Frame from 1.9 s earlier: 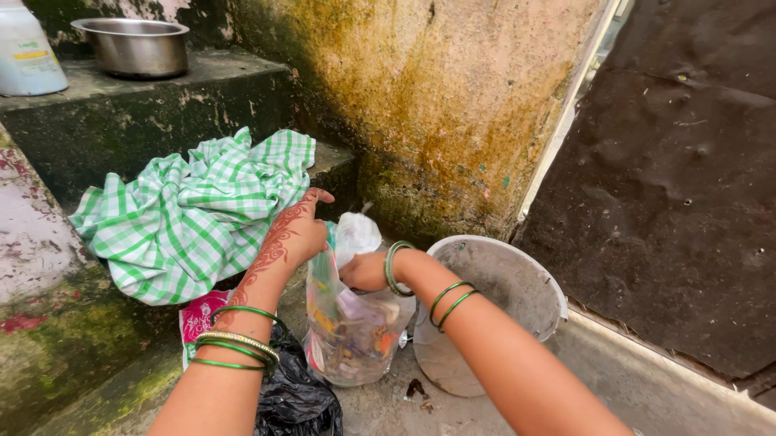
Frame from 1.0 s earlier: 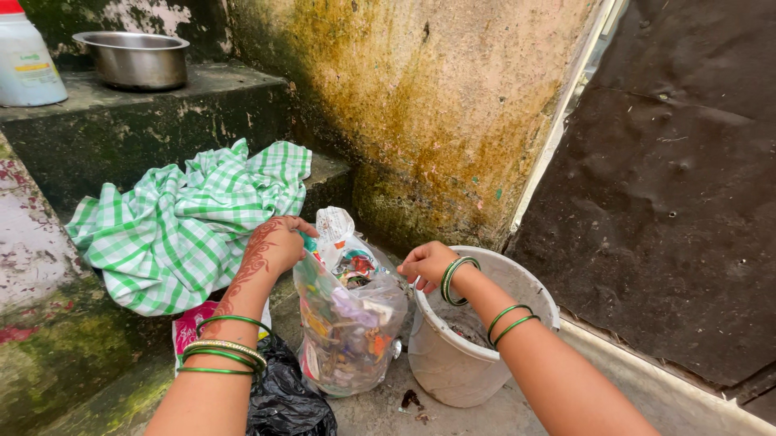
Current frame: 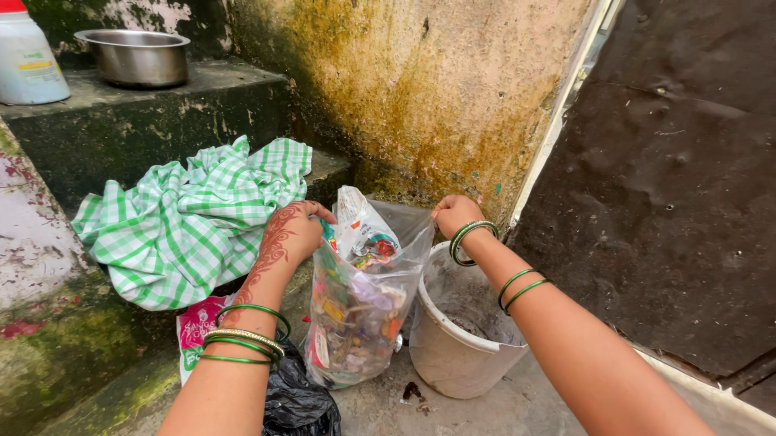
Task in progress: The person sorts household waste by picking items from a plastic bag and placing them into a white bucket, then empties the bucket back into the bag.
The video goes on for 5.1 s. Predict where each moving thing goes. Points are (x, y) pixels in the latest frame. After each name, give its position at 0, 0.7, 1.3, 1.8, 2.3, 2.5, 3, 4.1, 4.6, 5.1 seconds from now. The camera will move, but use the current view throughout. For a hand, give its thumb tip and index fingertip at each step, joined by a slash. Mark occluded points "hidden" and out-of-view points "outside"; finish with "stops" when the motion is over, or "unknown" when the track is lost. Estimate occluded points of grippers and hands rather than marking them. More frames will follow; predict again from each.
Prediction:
clear plastic bag of trash: (359, 303) (371, 310) (373, 311) (371, 304) (373, 306) (378, 311) (384, 305) (376, 290) (379, 303) (387, 306)
left hand: (313, 224)/(332, 224) (336, 236)/(327, 212) (338, 236)/(345, 213) (340, 229)/(349, 205) (345, 229)/(342, 218) (348, 232)/(345, 228) (352, 237)/(349, 236) (320, 212)/(320, 201) (356, 244)/(333, 216) (377, 286)/(375, 271)
right hand: (438, 213)/(437, 219) (381, 235)/(380, 218) (376, 293)/(362, 276) (383, 295)/(380, 290) (383, 287)/(376, 281) (386, 270)/(382, 262) (434, 252)/(430, 238) (444, 207)/(446, 217) (442, 224)/(445, 233) (454, 236)/(448, 237)

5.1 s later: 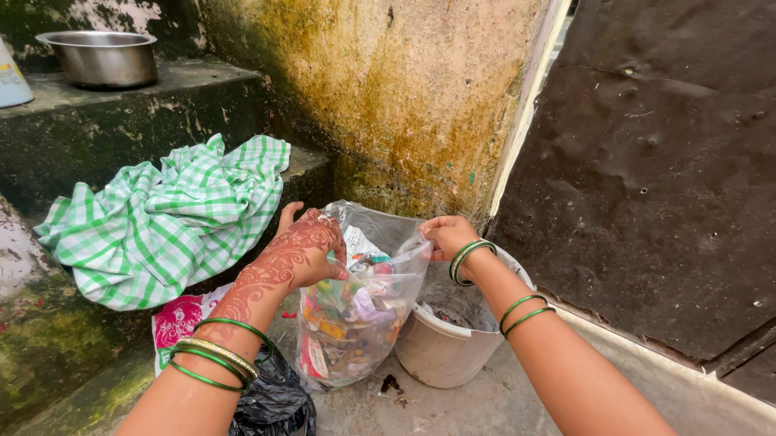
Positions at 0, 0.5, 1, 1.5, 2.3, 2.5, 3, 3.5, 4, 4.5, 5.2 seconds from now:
clear plastic bag of trash: (356, 303) (356, 303) (359, 301) (362, 300) (360, 298) (360, 297) (354, 297) (346, 296) (343, 309) stops
white plastic bucket: (458, 312) (458, 312) (458, 312) (458, 308) (466, 308) (477, 296) (493, 250) (497, 134) (397, 123) (344, 127) (341, 124)
left hand: (342, 283)/(340, 268) (353, 299)/(339, 269) (347, 273)/(353, 261) (356, 254)/(350, 246) (334, 237)/(341, 236) (337, 238)/(343, 242) (343, 242)/(347, 238) (344, 249)/(351, 258) (340, 253)/(351, 260) (335, 246)/(332, 243) (323, 238)/(322, 222)
right hand: (425, 229)/(419, 231) (430, 233)/(428, 224) (437, 232)/(433, 225) (507, 291)/(540, 272) (520, 291)/(520, 296) (532, 281)/(535, 279) (573, 234)/(582, 222) (608, 106)/(616, 85) (499, 70)/(506, 41) (426, 84)/(419, 52) (418, 89)/(406, 64)

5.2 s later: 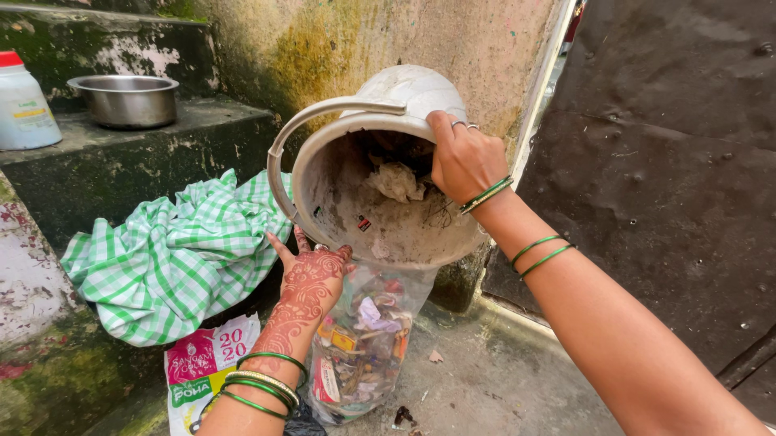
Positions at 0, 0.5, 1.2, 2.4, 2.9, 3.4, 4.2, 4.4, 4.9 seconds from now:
clear plastic bag of trash: (365, 333) (360, 326) (361, 322) (361, 322) (355, 319) (358, 317) (362, 308) (363, 309) (358, 315)
white plastic bucket: (393, 172) (383, 143) (383, 131) (390, 130) (406, 114) (389, 130) (392, 129) (391, 129) (420, 171)
left hand: (348, 267)/(346, 252) (340, 259)/(336, 254) (340, 257)/(336, 246) (316, 250)/(321, 224) (301, 243)/(294, 226) (310, 240)/(287, 216) (327, 244)/(322, 227) (326, 249)/(324, 244) (333, 250)/(335, 236)
right hand: (442, 139)/(434, 120) (432, 137)/(422, 119) (429, 133)/(416, 116) (445, 116)/(431, 93) (457, 102)/(445, 75) (442, 121)/(429, 98) (436, 124)/(425, 102) (436, 124)/(424, 102) (478, 128)/(478, 101)

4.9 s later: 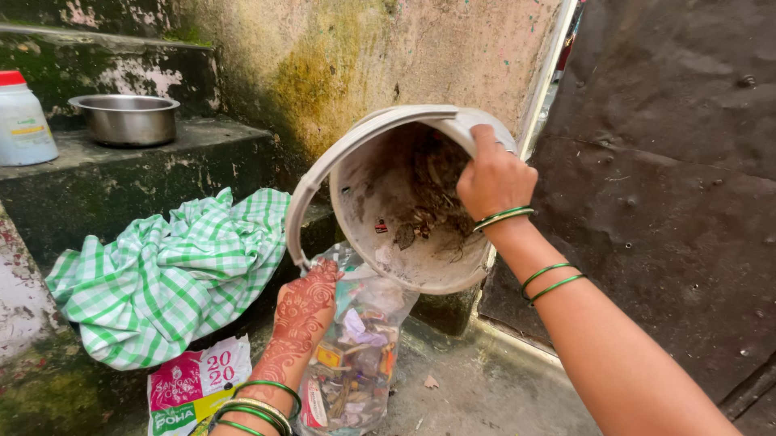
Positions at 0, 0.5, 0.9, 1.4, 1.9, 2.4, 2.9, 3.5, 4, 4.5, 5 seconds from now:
clear plastic bag of trash: (353, 344) (355, 357) (357, 352) (362, 356) (363, 354) stops
white plastic bucket: (418, 200) (465, 247) (465, 317) (474, 336) (484, 359) (487, 365) (485, 367) (480, 344) (476, 377) (475, 371) (485, 371)
left hand: (328, 277)/(331, 262) (339, 285)/(342, 270) (339, 276)/(332, 276) (342, 278)/(333, 278) (349, 278)/(339, 281) (353, 279)/(341, 280) (356, 279)/(345, 280) (349, 279)/(337, 283) (350, 279)/(340, 283) (362, 287)/(344, 283) (357, 298)/(347, 288)
right hand: (476, 159)/(475, 133) (538, 214)/(546, 204) (533, 290)/(543, 290) (543, 335)/(537, 340) (543, 351)/(534, 355) (555, 393)/(544, 380) (547, 368)/(550, 382) (535, 333)/(538, 297) (525, 349)/(522, 323) (529, 348)/(531, 327) (542, 347)/(547, 329)

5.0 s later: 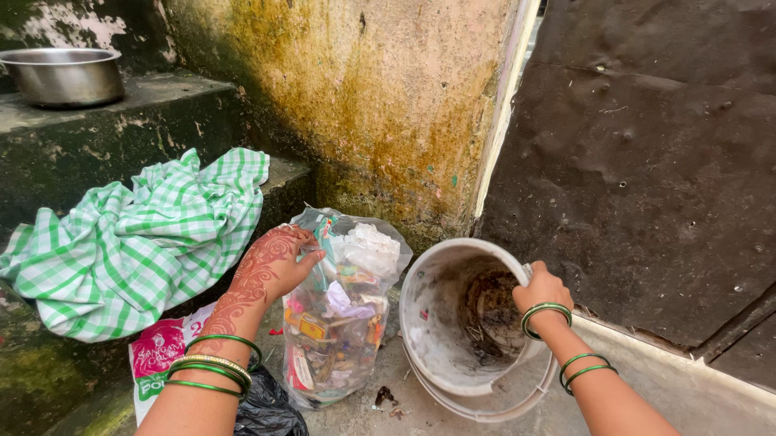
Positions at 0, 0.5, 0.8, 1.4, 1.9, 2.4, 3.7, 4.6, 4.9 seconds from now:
clear plastic bag of trash: (339, 309) (335, 311) (332, 308) (322, 310) stops
white plastic bucket: (468, 317) (476, 252) (469, 183) (362, 110) (286, 71) (278, 65) (406, 162) (473, 300) (487, 312)
left hand: (322, 254)/(313, 244) (321, 250)/(316, 241) (315, 246)/(317, 233) (307, 252)/(316, 242) (299, 251)/(311, 241) (307, 252)/(313, 236) (289, 242)/(293, 225) (288, 242)/(286, 224) (288, 242)/(281, 230)
right hand: (526, 291)/(532, 273) (556, 239)/(567, 223) (569, 169)/(581, 151) (470, 84)/(479, 46) (387, 128)/(372, 96) (380, 132)/(363, 107) (508, 149)/(525, 123) (543, 264)/(551, 273) (553, 294)/(558, 300)

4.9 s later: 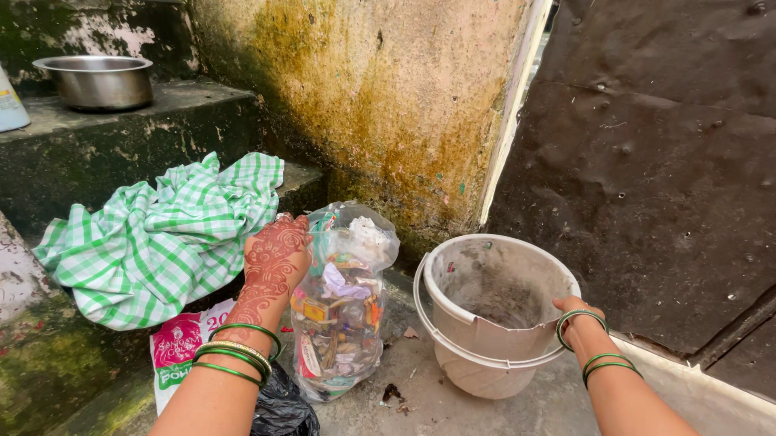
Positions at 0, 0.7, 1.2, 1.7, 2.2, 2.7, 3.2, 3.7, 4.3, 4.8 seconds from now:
clear plastic bag of trash: (341, 303) (340, 301) (342, 303) (340, 303) (343, 305) (344, 291) (349, 307) (351, 309) (299, 275) (150, 309)
left hand: (309, 240)/(302, 228) (314, 242)/(305, 227) (317, 241)/(310, 239) (315, 242)/(308, 239) (308, 239)/(299, 244) (287, 219)/(289, 212) (295, 241)/(298, 234) (307, 258)/(305, 277) (220, 200)/(225, 220) outside
right hand: (558, 300)/(563, 307) (559, 325)/(564, 331) (557, 300)/(604, 308) (415, 227)/(420, 240) (404, 242)/(406, 245) (411, 208)/(407, 212) (406, 241)/(402, 245) (406, 234)/(406, 237) (369, 175)/(366, 183) (228, 167)/(225, 175)

